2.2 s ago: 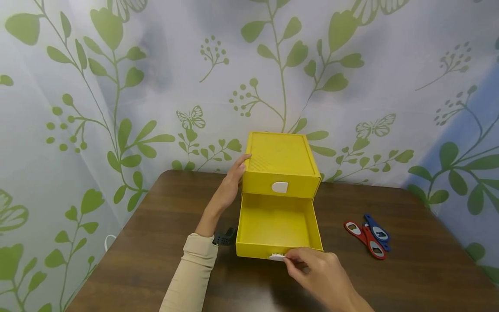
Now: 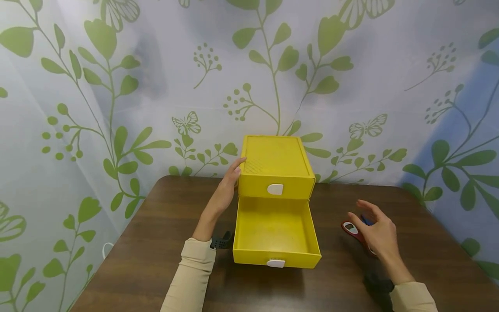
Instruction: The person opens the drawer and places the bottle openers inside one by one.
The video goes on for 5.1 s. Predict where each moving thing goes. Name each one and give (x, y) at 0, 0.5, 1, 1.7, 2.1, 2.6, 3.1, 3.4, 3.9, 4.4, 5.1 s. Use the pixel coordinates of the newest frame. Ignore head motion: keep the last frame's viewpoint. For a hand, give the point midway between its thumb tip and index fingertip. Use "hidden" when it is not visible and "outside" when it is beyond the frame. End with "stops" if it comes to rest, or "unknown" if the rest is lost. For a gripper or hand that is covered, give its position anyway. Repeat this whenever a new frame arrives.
blue bottle opener: (366, 220) (366, 220) (372, 224) (369, 224) (363, 218) (357, 209) (351, 204) (348, 203) (341, 204) (330, 206) (303, 215)
right hand: (358, 208) (372, 216) (377, 224) (374, 223) (366, 217) (361, 208) (355, 203) (351, 203) (345, 205) (333, 208) (307, 217)

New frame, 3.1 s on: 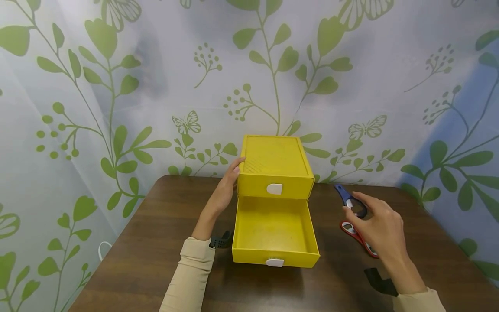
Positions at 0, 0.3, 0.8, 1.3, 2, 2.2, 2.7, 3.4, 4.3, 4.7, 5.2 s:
blue bottle opener: (350, 202) (348, 201) (341, 202) (330, 204) (303, 214) (297, 215) (291, 217) (291, 224) (290, 238) stops
right hand: (354, 203) (350, 203) (344, 204) (333, 207) (307, 216) (301, 218) (294, 220) (294, 221) (304, 216) (319, 208) (339, 199)

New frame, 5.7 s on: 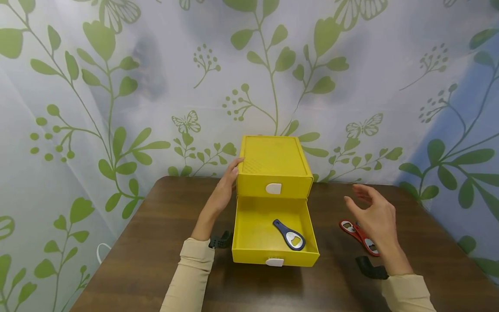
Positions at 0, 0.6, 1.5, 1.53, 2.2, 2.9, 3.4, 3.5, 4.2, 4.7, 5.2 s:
blue bottle opener: (369, 232) (369, 232) (369, 232) (369, 232) (366, 226) (366, 227) (368, 223) (368, 221) (370, 208) (369, 204) (363, 203)
right hand: (354, 193) (369, 199) (373, 215) (373, 215) (370, 221) (370, 223) (369, 219) (369, 217) (370, 203) (367, 197) (358, 195)

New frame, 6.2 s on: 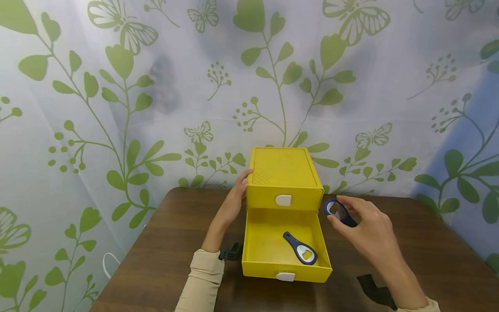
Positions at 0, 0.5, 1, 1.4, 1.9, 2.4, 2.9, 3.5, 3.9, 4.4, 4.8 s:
blue bottle opener: (340, 213) (326, 216) (306, 221) (296, 221) (281, 227) (279, 230) (277, 240) (280, 244) stops
right hand: (338, 209) (323, 213) (303, 219) (292, 220) (277, 228) (274, 231) (274, 232) (278, 226) (281, 232) (288, 249) (294, 260)

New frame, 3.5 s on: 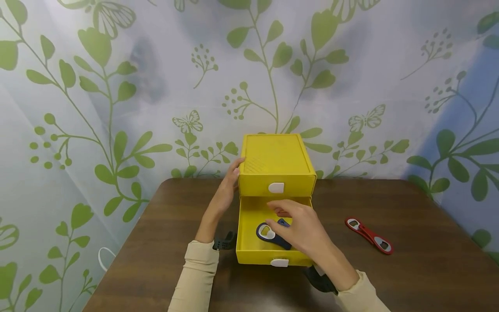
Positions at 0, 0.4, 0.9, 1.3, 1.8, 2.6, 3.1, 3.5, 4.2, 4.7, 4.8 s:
yellow middle drawer with white handle: (276, 237) (276, 237) (276, 237) (276, 237) (276, 237) (278, 234) (276, 232) (276, 230) (276, 219) (275, 211) (274, 209)
right hand: (271, 216) (273, 223) (280, 239) (287, 250) (296, 264) (289, 268) (290, 263) (290, 256) (287, 232) (285, 217) (284, 214)

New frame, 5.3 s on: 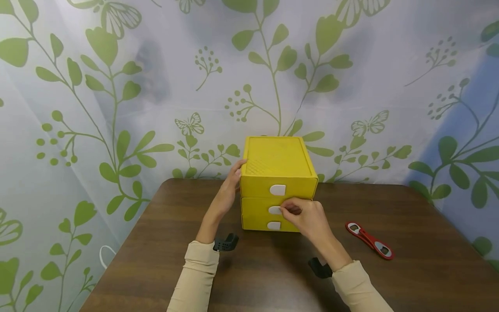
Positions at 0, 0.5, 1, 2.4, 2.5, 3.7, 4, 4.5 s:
yellow bottom drawer with white handle: (273, 224) (273, 224) (273, 224) (274, 229) (273, 231) (276, 250) (277, 253) (276, 254)
right hand: (284, 211) (283, 209) (284, 210) (283, 238) (283, 239) (287, 281) (287, 288) (286, 285)

